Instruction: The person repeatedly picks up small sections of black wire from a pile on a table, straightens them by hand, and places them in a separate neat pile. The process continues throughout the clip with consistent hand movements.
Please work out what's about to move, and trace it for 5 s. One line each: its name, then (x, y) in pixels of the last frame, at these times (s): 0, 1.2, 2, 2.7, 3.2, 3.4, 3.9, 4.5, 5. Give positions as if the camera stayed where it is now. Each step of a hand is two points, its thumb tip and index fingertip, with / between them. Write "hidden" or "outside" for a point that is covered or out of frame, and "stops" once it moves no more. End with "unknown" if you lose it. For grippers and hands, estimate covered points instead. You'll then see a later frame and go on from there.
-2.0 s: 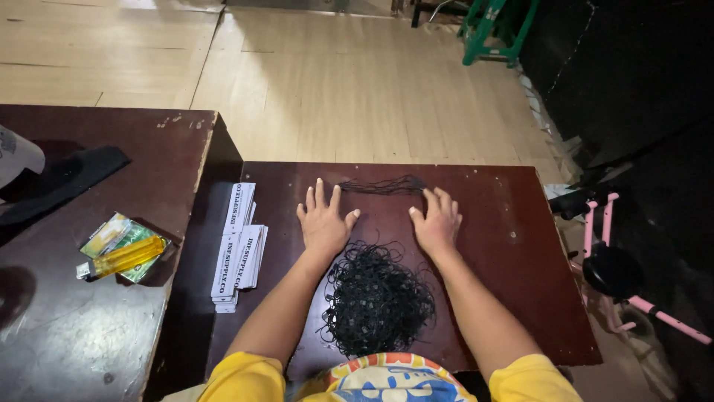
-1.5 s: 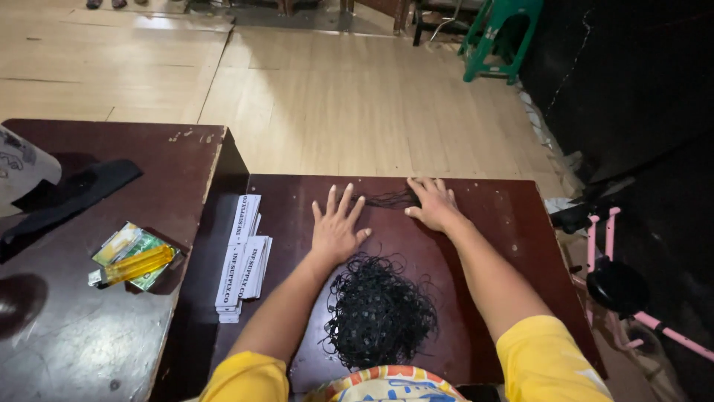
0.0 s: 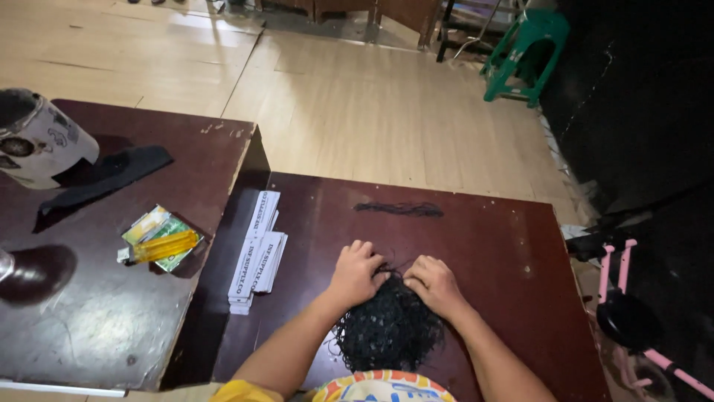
thin black wire strand: hidden (407, 285) (403, 271) (414, 274) (414, 266) (417, 273) (400, 244) stops
left hand: (387, 278)/(381, 265) (407, 294)/(409, 280) (393, 263)/(391, 237) (404, 285)/(405, 284) (404, 271)/(403, 250) (416, 300)/(421, 286) (360, 239)/(358, 240) (343, 241)/(347, 226) (360, 249)/(358, 232)
right hand: (403, 281)/(404, 279) (412, 282)/(414, 282) (414, 272)/(414, 271) (430, 265)/(430, 263) (430, 264)/(431, 264) (423, 268)/(424, 270) (444, 252)/(448, 249) (451, 254)/(451, 242) (434, 258)/(435, 248)

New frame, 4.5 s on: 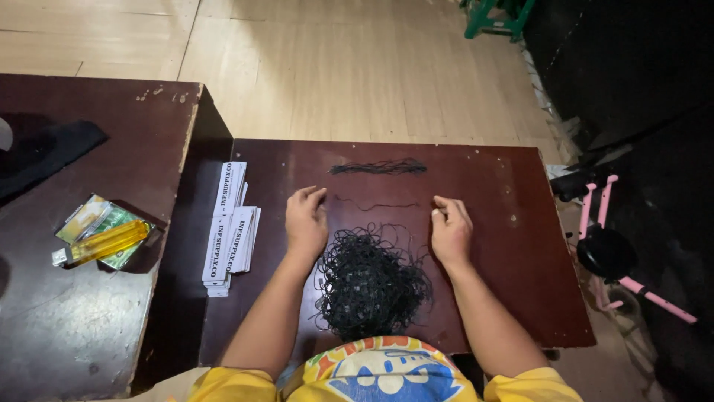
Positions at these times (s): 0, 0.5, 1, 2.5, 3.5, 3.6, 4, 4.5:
left hand: (321, 209)/(324, 193) (340, 216)/(337, 199) (341, 215)/(337, 197) (361, 210)/(361, 193) (355, 203)/(355, 185) (345, 200)/(348, 186) (323, 212)/(327, 195) (341, 248)/(335, 241)
right hand: (437, 212)/(436, 200) (419, 218)/(420, 208) (416, 216)/(419, 203) (426, 200)/(423, 188) (407, 208)/(407, 193) (412, 208)/(407, 199) (391, 229)/(388, 221) (393, 224)/(388, 218)

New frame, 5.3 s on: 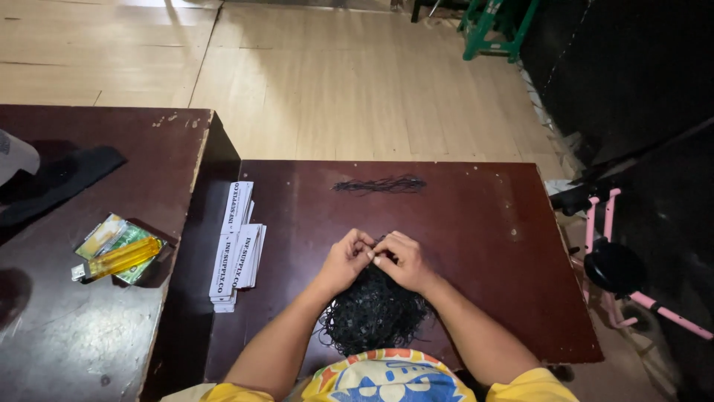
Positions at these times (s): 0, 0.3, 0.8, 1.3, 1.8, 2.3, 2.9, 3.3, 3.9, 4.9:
left hand: (372, 253)/(372, 242) (372, 254)/(374, 245) (385, 260)/(378, 220) (375, 252)/(380, 253) (374, 250)/(375, 252) (357, 233)/(361, 235) (354, 232)/(357, 233) (356, 237)/(357, 233) (376, 257)/(382, 250) (384, 259)/(381, 226)
right hand: (372, 258)/(375, 254) (374, 261)/(378, 259) (381, 247)/(379, 249) (393, 243)/(392, 236) (376, 261)/(381, 256) (383, 250)/(382, 254) (381, 255)/(377, 243) (386, 244)/(383, 250) (385, 245)/(383, 245) (384, 254)/(379, 251)

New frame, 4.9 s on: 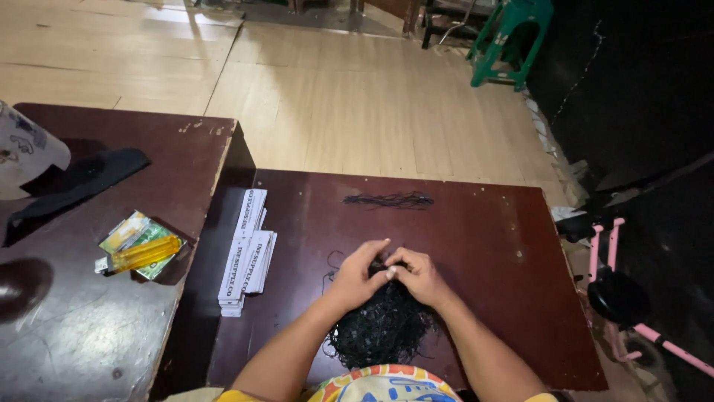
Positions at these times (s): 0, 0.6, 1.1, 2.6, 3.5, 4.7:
thin black wire strand: (389, 268) (399, 261) (397, 259) (394, 234) (387, 224) hidden
left hand: (391, 273)/(390, 240) (386, 277)/(384, 267) (387, 273)/(389, 271) (347, 242)/(356, 238) (355, 234)/(342, 222) (347, 229)/(351, 215)
right hand: (391, 268)/(386, 265) (412, 252)/(413, 254) (411, 250)/(401, 248) (446, 236)/(443, 226) (425, 239)/(430, 229) (418, 236)/(435, 218)

